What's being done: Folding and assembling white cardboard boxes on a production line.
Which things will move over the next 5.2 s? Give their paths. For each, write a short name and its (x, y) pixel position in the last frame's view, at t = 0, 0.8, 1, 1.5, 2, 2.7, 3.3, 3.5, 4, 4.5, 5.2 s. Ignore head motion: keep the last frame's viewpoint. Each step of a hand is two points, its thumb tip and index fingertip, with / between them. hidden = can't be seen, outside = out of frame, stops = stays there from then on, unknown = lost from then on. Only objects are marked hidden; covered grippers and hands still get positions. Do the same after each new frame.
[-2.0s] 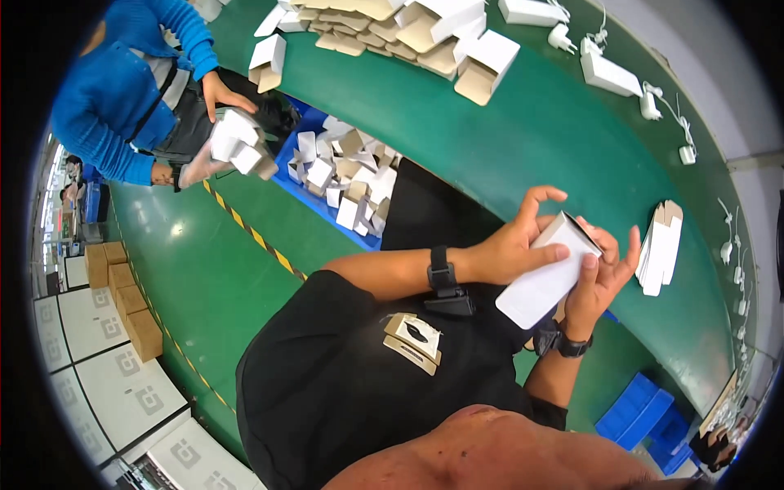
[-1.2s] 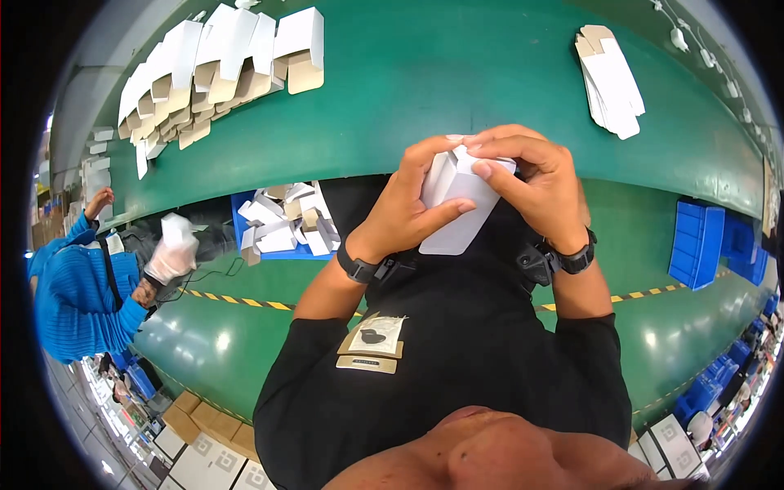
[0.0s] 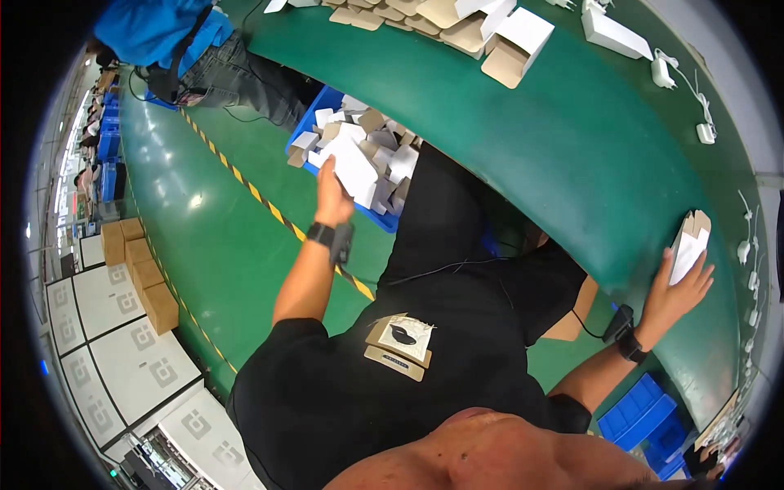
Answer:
white cardboard box: (690, 247) (591, 180) (564, 189) (557, 258) (544, 273) (549, 285) (577, 265) (625, 134) (632, 48) stops
white cardboard box: hidden hidden hidden hidden hidden hidden hidden (690, 253) (689, 245) (550, 256) (547, 270)
left hand: (333, 155)/(346, 149) (496, 235)/(510, 162) (553, 240)/(578, 163) (566, 277)/(578, 193) (549, 271)/(565, 203) (542, 300)/(577, 231) (594, 232)/(602, 215) (626, 104)/(638, 126) (637, 129)/(631, 122) (553, 284)/(585, 236) (555, 251)/(565, 182)
right hand: (674, 253)/(700, 244) (612, 258)/(621, 242) (563, 254)/(586, 229) (576, 275)/(593, 242) (581, 266)/(585, 233) (578, 271)/(582, 257) (625, 251)/(634, 225) (672, 266)/(692, 264) (670, 278)/(680, 266) (591, 260)/(599, 235) (593, 256)/(586, 234)

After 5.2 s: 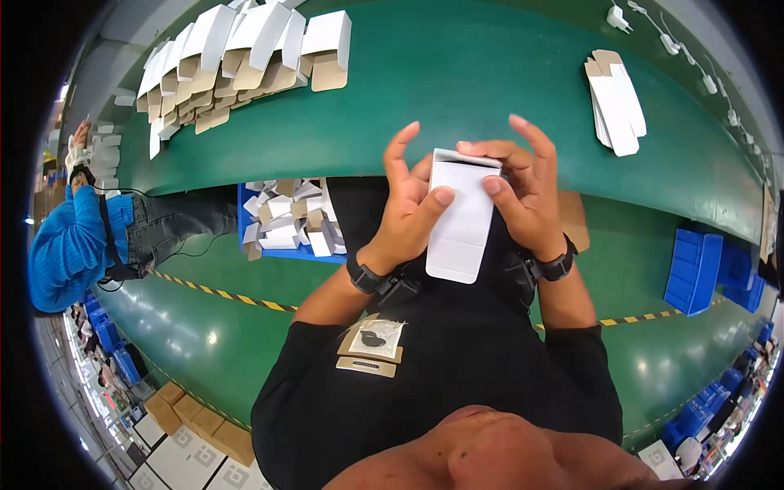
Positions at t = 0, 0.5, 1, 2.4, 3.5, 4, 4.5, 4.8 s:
white cardboard box: (461, 214) (456, 217) (434, 222) hidden hidden hidden hidden hidden
white cardboard box: hidden hidden hidden (418, 105) (486, 212) (483, 215) (439, 214) (446, 196)
left hand: (458, 193)/(433, 128) (461, 225)/(436, 142) (433, 208)/(428, 160) (446, 183)/(429, 95) (472, 184)/(464, 142) (489, 176)/(482, 157) (481, 197)/(453, 144) (467, 192)/(444, 144)
right hand: (493, 172)/(476, 158) (475, 180)/(469, 169) (457, 188)/(441, 172) (494, 161)/(488, 132) (512, 193)/(510, 145) (530, 177)/(520, 168) (491, 172)/(480, 160) (476, 162)/(463, 153)

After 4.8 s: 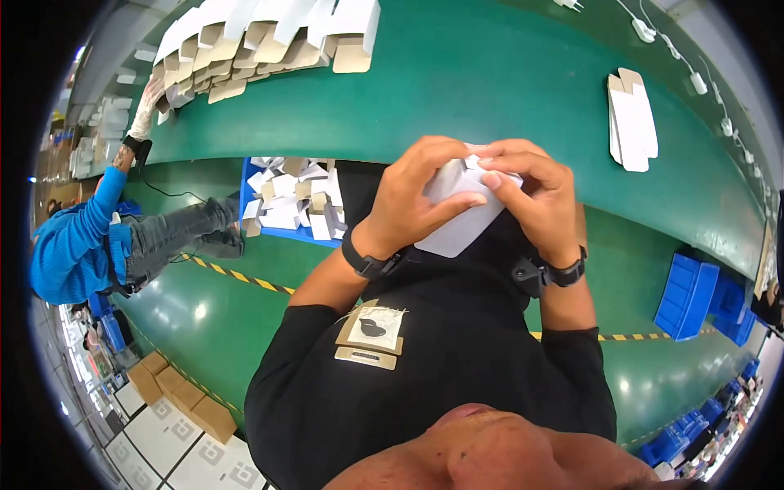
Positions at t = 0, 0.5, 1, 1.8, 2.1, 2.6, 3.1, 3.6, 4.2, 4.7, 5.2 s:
white cardboard box: (463, 206) (431, 207) (427, 133) (342, 9) (337, 25) stops
white cardboard box: hidden hidden hidden (622, 121) (556, 91) (499, 252) (482, 218) (485, 195) (471, 208) (461, 218) (466, 227)
left hand: (482, 202)/(465, 152) (454, 174)/(444, 148) (396, 132)/(426, 114) (381, 36)/(352, 17) (560, 156)/(537, 82) (487, 247)/(522, 198) (480, 243)/(520, 195) (492, 197)/(484, 115) (465, 171)/(462, 118) (470, 222)/(469, 146) (461, 213)/(468, 159)
right hand: (495, 174)/(482, 162) (472, 163)/(462, 148) (475, 86)/(467, 79) (631, 141)/(642, 133) (582, 160)/(585, 134) (528, 192)/(539, 181) (542, 211)/(549, 193) (524, 181)/(519, 151) (519, 166)/(509, 144) (496, 175)/(494, 164) (498, 190)/(489, 174)

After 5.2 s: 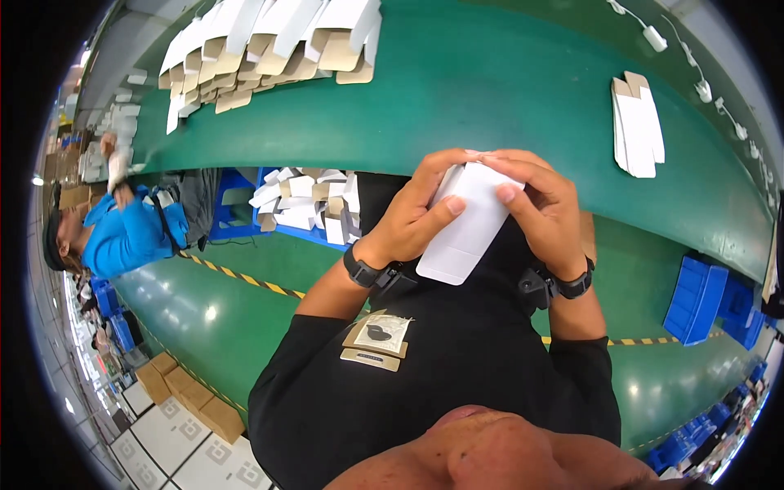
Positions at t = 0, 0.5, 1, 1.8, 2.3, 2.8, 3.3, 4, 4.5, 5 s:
white cardboard box: (468, 220) (347, 214) (279, 178) hidden hidden hidden hidden hidden hidden hidden
white cardboard box: hidden hidden (620, 112) (450, 162) (516, 200) (519, 223) (515, 221) outside outside outside
white cardboard box: hidden hidden hidden hidden hidden hidden hidden (624, 115) (625, 119) (516, 150)
left hand: (463, 207)/(470, 155) (329, 201)/(318, 182) (286, 173)/(290, 175) (452, 198)/(476, 141) (482, 205)/(465, 131) (485, 188)/(467, 125) (482, 222)/(482, 159) outside (568, 143)/(576, 131) (492, 178)/(521, 126)
right hand: (499, 184)/(490, 169) (546, 124)/(550, 91) (629, 122)/(639, 110) (475, 176)/(481, 146) (511, 207)/(505, 176) (529, 182)/(517, 168) (514, 199)/(507, 180) (614, 145)/(641, 127) (620, 153)/(627, 141) (538, 182)/(542, 153)

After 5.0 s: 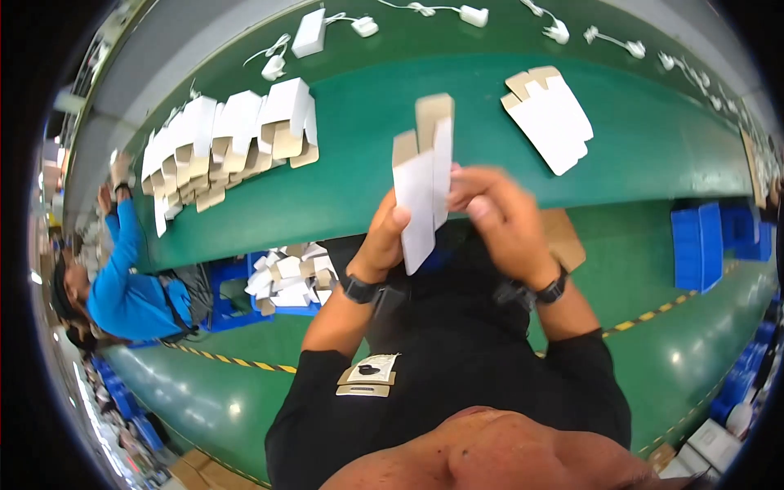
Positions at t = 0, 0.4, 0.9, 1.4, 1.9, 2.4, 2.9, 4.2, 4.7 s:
white cardboard box: (423, 186) (440, 223) (453, 249) (446, 255) (454, 234) (349, 51) (293, 63) stops
white cardboard box: hidden hidden hidden hidden hidden (530, 114) (448, 121) (432, 249) (432, 252)
left hand: (411, 216)/(436, 163) (423, 233)/(409, 171) (424, 226)/(398, 177) (438, 258)/(435, 196) (433, 220)/(436, 186) (332, 67)/(336, 67) (452, 150)/(450, 121) (430, 237)/(403, 180) (430, 246)/(422, 196)
right hand: (456, 205)/(453, 179) (457, 226)/(454, 197) (467, 210)/(460, 201) (466, 225)/(458, 214) (466, 212)/(453, 195) (528, 151)/(545, 120) (488, 172)/(483, 152) (458, 212)/(446, 206) (458, 224)/(446, 213)

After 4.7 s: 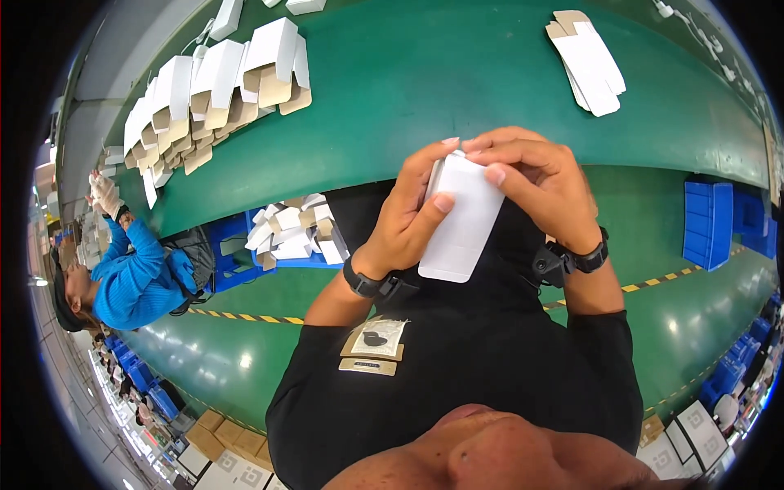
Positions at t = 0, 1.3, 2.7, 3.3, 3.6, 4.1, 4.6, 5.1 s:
white cardboard box: (462, 216) outside stops
white cardboard box: hidden (587, 51) (467, 201) (480, 204) stops
left hand: (452, 199)/(444, 140) (390, 5)/(395, 5) (446, 177)/(440, 122) (481, 201)/(449, 119) (479, 199)/(464, 122) (481, 199)/(474, 130) (482, 203)/(479, 136) (473, 183)/(474, 137)
right hand: (487, 176)/(474, 162) (576, 84)/(594, 67) (486, 162)/(473, 136) (521, 159)/(511, 148) (517, 162)/(510, 149) (513, 158)/(509, 150) (516, 160)/(511, 151) (505, 179)/(490, 148)

